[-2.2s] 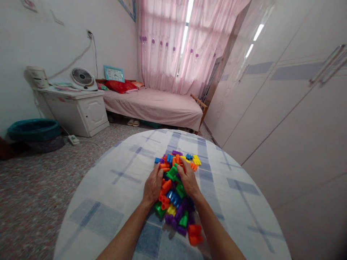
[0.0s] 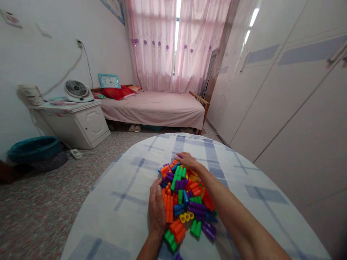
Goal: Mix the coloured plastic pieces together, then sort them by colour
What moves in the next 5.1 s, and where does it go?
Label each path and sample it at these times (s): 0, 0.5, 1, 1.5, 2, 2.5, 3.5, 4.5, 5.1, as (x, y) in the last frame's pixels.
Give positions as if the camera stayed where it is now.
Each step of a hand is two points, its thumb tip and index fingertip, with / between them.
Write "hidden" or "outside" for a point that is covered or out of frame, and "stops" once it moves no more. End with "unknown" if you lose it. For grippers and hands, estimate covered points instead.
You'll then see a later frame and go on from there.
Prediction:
pile of coloured plastic pieces: (183, 199) (186, 203) (186, 206) (189, 205) (188, 204) (188, 205) (193, 209) (189, 204) (192, 207)
left hand: (157, 188)/(162, 180) (157, 187)/(163, 179) (158, 187)/(164, 181) (153, 186)/(160, 181) (172, 191)/(169, 181) (177, 194)/(174, 184) (179, 199)/(177, 189) (160, 186)/(163, 178) (159, 188)/(162, 179)
right hand: (175, 157)/(176, 155) (176, 162)/(177, 163) (169, 162)/(169, 159) (183, 245)/(177, 219) (191, 202)/(191, 188) (188, 194)/(188, 178) (216, 178)/(213, 174) (210, 175)/(206, 173) (230, 184)/(221, 179)

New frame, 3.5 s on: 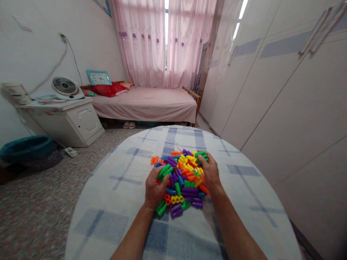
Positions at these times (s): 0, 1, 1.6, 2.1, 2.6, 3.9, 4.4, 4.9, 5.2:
left hand: (168, 175)/(166, 168) (152, 168)/(155, 162) (151, 170)/(154, 163) (155, 159)/(156, 154) (191, 156)/(188, 150) unknown
right hand: (197, 155)/(197, 153) (196, 157)/(193, 156) (211, 161)/(204, 159) (216, 170)/(210, 167) (213, 170)/(208, 167) (210, 171)/(206, 168) (208, 172)/(205, 168) stops

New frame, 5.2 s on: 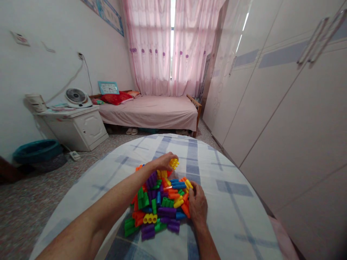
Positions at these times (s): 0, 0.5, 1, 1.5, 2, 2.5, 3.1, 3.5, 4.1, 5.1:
pile of coloured plastic pieces: (161, 200) (160, 199) (160, 197) (161, 196) (164, 194) (165, 195) (166, 194) (169, 195) (168, 192) (159, 193)
left hand: (171, 170)/(178, 162) (156, 189)/(166, 169) (143, 180)/(145, 172) (144, 170)/(147, 165) (158, 161)/(163, 160) (168, 154)/(170, 159) (146, 228)/(135, 201) (162, 196)/(151, 175) (161, 218)/(157, 188) (148, 190)/(148, 177)
right hand: (192, 189)/(189, 183) (192, 188)/(189, 183) (190, 185)/(188, 179) (191, 185)/(189, 179) (192, 184)/(190, 180) (194, 185)/(192, 180) (194, 185)/(191, 179) (194, 185)/(191, 180) (196, 185)/(192, 180) (149, 185)/(148, 177)

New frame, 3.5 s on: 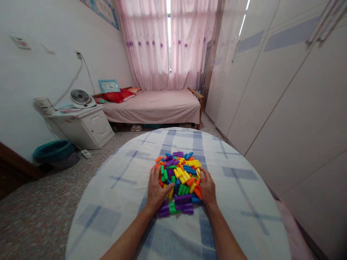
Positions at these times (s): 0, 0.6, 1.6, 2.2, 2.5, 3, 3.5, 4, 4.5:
pile of coloured plastic pieces: (179, 181) (178, 179) (172, 179) (173, 179) (171, 180) (168, 179) (170, 176) (172, 179) (171, 173)
left hand: (173, 183)/(161, 165) (174, 201)/(168, 176) (160, 178)/(158, 167) (160, 178)/(158, 167) (158, 177)/(158, 167) (157, 178)/(157, 168) (155, 179)/(157, 169) (154, 176)/(155, 167) (156, 176)/(156, 166)
right hand: (202, 172)/(199, 168) (204, 172)/(200, 168) (161, 173)/(159, 166) (183, 206)/(190, 183) (178, 185)/(179, 173) (168, 199)/(170, 178) (167, 182)/(165, 170) (185, 183)/(193, 166) (177, 189)/(179, 170)

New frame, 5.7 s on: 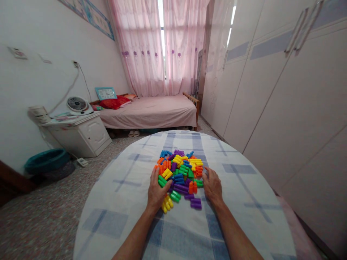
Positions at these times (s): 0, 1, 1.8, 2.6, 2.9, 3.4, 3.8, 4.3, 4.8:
green plastic piece: (162, 181) (165, 166) hidden hidden (161, 169) (161, 169) (161, 169) (165, 167) (165, 168)
left hand: (169, 180)/(159, 167) (167, 151)/(168, 151) (186, 145)/(185, 148) (198, 153)/(198, 153) (171, 190)/(170, 192) (173, 198)/(173, 197) (157, 169)/(157, 165) (160, 172)/(162, 167) (166, 173)/(163, 166)

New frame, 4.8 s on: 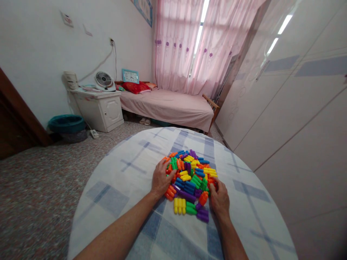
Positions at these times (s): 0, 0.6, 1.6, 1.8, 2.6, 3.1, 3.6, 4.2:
green plastic piece: (174, 164) (174, 163) (154, 157) (155, 155) (148, 156) stops
left hand: (174, 170)/(172, 162) (174, 170)/(174, 167) (150, 161)/(149, 156) (156, 164)/(158, 157) (166, 166)/(169, 160) (168, 166)/(171, 165) (169, 164)/(171, 169) (166, 164)/(167, 170)

